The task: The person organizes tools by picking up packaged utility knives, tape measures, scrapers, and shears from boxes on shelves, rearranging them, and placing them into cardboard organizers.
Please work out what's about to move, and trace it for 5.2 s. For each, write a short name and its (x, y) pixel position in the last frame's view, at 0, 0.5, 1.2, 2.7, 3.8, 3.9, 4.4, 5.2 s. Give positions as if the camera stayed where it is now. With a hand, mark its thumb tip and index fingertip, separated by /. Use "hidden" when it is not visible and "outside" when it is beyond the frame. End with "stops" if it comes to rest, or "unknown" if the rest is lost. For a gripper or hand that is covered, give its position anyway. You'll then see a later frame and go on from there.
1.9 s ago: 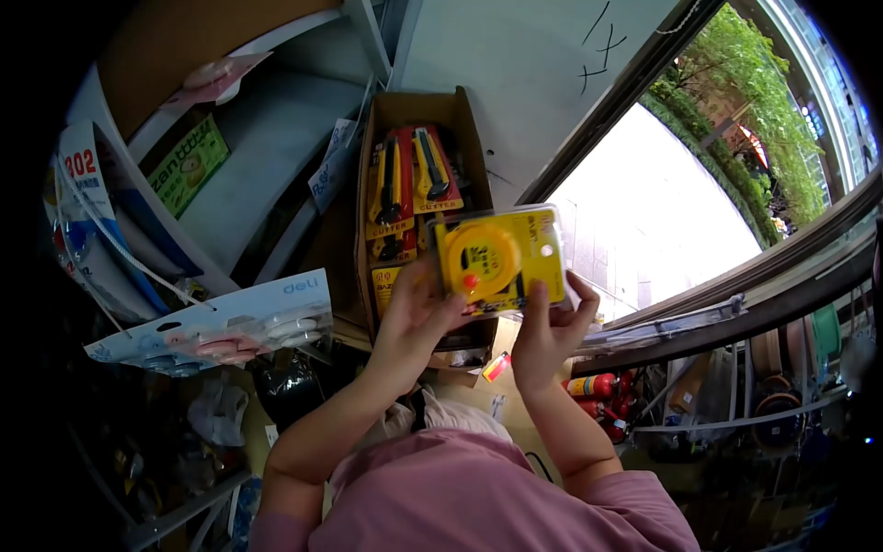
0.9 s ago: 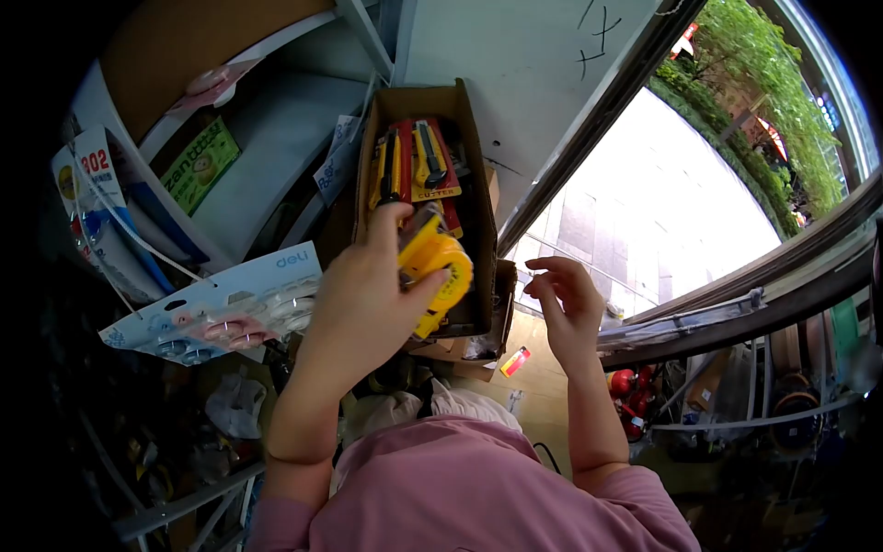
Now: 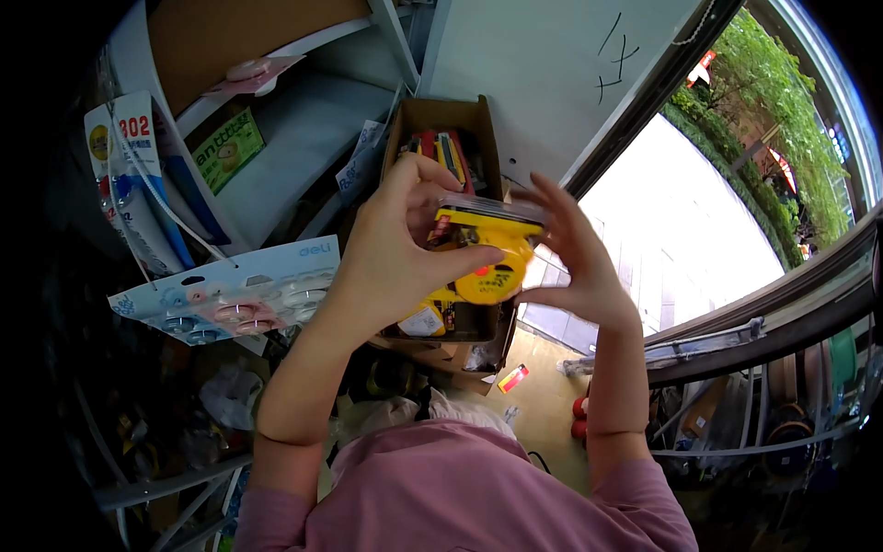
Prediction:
yellow tape measure in blister pack: (486, 248) (560, 236) (484, 290) (473, 299) stops
packaged yellow utility knife: (451, 159) (451, 159) (451, 159) (451, 159) (451, 159) (451, 159) (451, 159) (470, 183)
stack of packaged utility knives: (424, 146) (424, 146) (424, 146) (424, 146) (429, 149) (438, 146) (454, 136) (444, 134)
left hand: (487, 258)/(455, 192) (482, 251)/(469, 213) (488, 252)/(498, 253) (412, 340)/(411, 308) (473, 256)/(453, 208) (473, 260)/(453, 207) (464, 267)/(447, 209) (464, 265)/(455, 206)
right hand: (511, 299)/(532, 182) (557, 285)/(587, 267) (486, 332)/(494, 329) (515, 270)/(518, 235) (483, 166)/(479, 161) (464, 119)/(461, 118) (431, 146)/(427, 144) (453, 151)/(464, 151)

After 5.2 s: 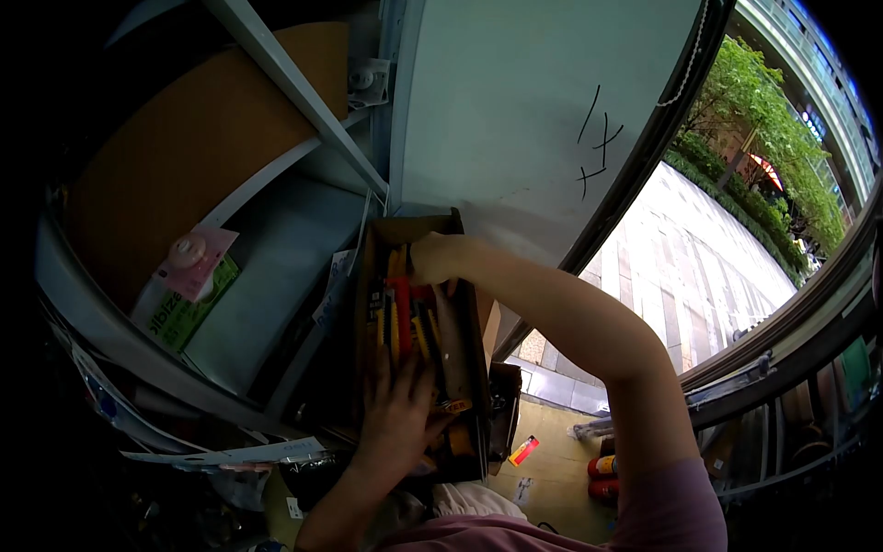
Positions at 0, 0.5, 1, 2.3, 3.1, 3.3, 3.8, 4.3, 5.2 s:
packaged yellow utility knife: (444, 338) (461, 295) (435, 233) (468, 333) stops
stack of packaged utility knives: (400, 327) (401, 330) (397, 330) (400, 323) (413, 313) (416, 311) (406, 328) (394, 339) (391, 397)
left hand: (448, 417)/(432, 363) (445, 415)/(431, 365) (443, 416)/(428, 365) (461, 417)/(454, 363) unknown
right hand: (427, 284)/(439, 280) (468, 234)/(447, 239) (462, 227)/(448, 202) (392, 255)/(396, 255) (408, 261)/(411, 267) (401, 255)/(394, 248) (414, 268)/(406, 265) (435, 260)/(409, 263) (414, 247)/(422, 239)

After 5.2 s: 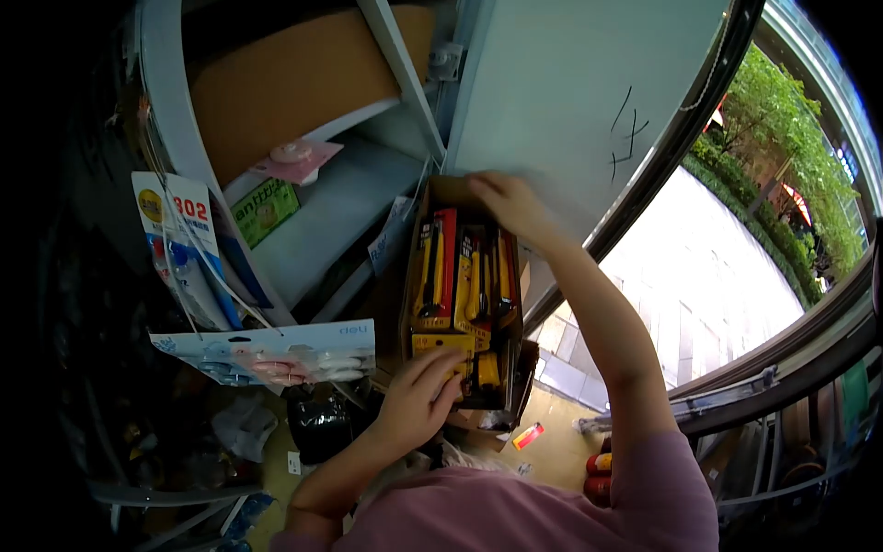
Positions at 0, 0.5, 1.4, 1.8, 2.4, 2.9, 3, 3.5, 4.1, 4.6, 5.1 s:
cardboard box of cutters and tape measures: (462, 293) (465, 296) (490, 313) (515, 388) (458, 534) (143, 502) (118, 486) (113, 410) (127, 349) (149, 382) (157, 398)
302 glue blister pack: (182, 248) (182, 248) (182, 248) (182, 248) (182, 248) (182, 248) (182, 248) (182, 248) (182, 248) (195, 255) (200, 254)
left hand: (452, 379)/(447, 350) (414, 378)/(405, 344) (425, 382)/(418, 331) (414, 480)/(424, 422) outside unknown
right hand: (475, 187)/(479, 188) (515, 355)/(517, 333) (534, 385)/(512, 369) (582, 521)/(562, 463) outside/(541, 514) unknown

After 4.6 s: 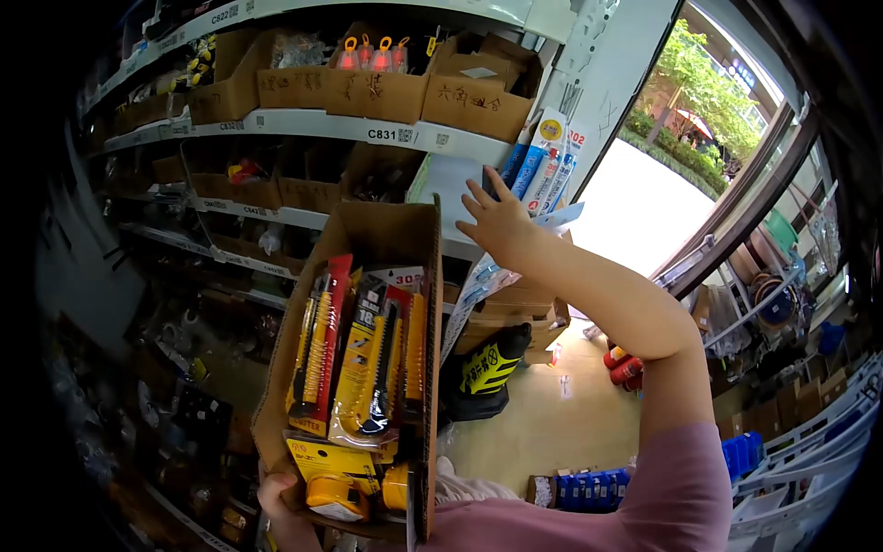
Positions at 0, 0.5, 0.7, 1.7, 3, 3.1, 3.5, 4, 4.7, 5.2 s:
cardboard box of cutters and tape measures: (356, 370) (398, 370) (399, 357) (418, 311) (447, 225) (447, 223) (449, 214) (450, 202) (452, 198) (447, 195)
blue card of adhesive hooks: (499, 265) (516, 262) (511, 278) (515, 272) (528, 257) stops
left hand: (282, 475)/(286, 436) (307, 463)/(314, 418) (317, 436)/(327, 395) (340, 385)/(342, 353) (396, 237)/(394, 224) (399, 229)/(395, 220) (404, 250)/(406, 258) (426, 255)/(424, 231) (295, 344)/(297, 338) (241, 360)/(243, 355)
right hand: (493, 245)/(463, 221) (518, 259)/(504, 250) (526, 254)/(523, 253) (530, 254)/(530, 256) (443, 328)/(451, 307) (442, 322)/(452, 299) (442, 288)/(453, 267) (445, 252)/(459, 233) (440, 264)/(448, 233) (411, 274)/(422, 246)

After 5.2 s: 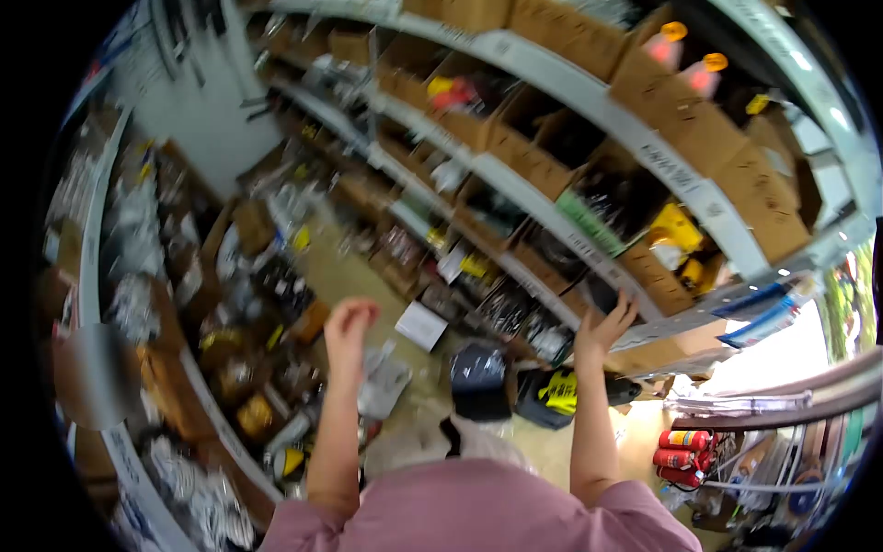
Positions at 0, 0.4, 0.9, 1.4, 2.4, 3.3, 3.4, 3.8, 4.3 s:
cardboard box of scrapers and shears: (462, 99) (462, 99) (462, 99) (462, 99) (423, 113) (422, 122) (420, 121) (409, 127) (410, 129)
red-handled shears in plastic bag: (457, 95) (457, 95) (457, 95) (457, 95) (457, 95) (374, 136) (378, 128) (410, 89) (411, 75)
left hand: (365, 312)/(371, 309) (300, 320)/(304, 315) (342, 227)/(347, 223) (370, 110)/(376, 109) (348, 118)/(398, 111) (339, 146)/(388, 133) (340, 144)/(389, 131) (342, 136)/(390, 127) (347, 129)/(390, 126)
right hand: (593, 309)/(621, 290) (543, 314)/(550, 295) (513, 281)/(518, 263) (462, 133)/(483, 113) (374, 202)/(386, 193) (340, 185)/(338, 163) (348, 176)/(347, 153) (394, 93)/(400, 61) (398, 73)/(403, 45)

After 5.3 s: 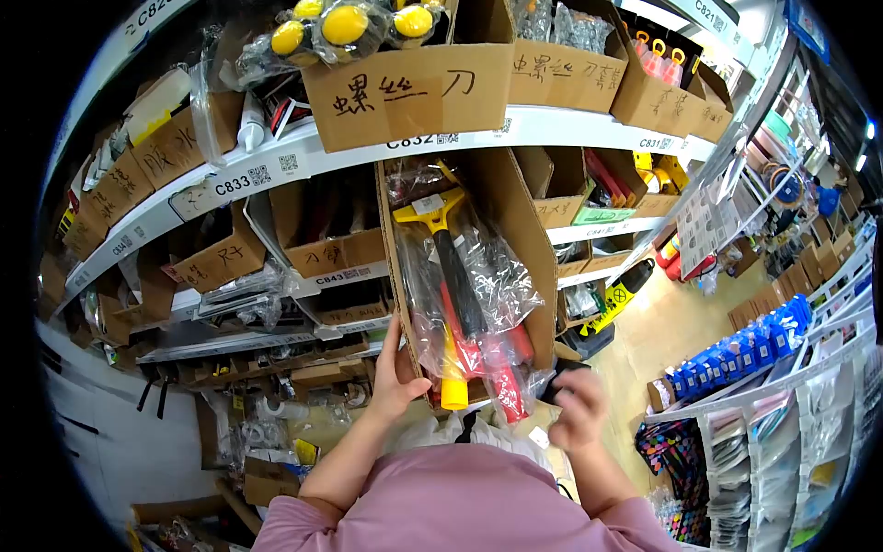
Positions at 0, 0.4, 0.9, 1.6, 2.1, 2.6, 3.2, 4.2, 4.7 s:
cardboard box of scrapers and shears: (469, 280) (465, 279) (468, 284) (477, 278) (499, 300) (521, 322) (548, 344) (714, 377) (755, 334)
yellow scraper with black handle in plastic bag: (447, 251) (448, 255) (484, 227) (495, 377) stops
left hand: (430, 383)/(399, 311) (429, 382)/(401, 312) (432, 381)/(395, 307) (447, 383)/(399, 309) (390, 292)/(376, 263) (462, 370)/(434, 318) (457, 347)/(430, 308) (695, 356)/(675, 324) (742, 295)/(731, 292)
right hand: (539, 415)/(550, 394) (479, 343)/(471, 307) (538, 297)/(538, 268) (537, 340)/(535, 310) (589, 374)/(576, 354) (639, 409)/(626, 381) (660, 431)/(654, 383) (723, 455)/(723, 437) (755, 391)/(752, 385)

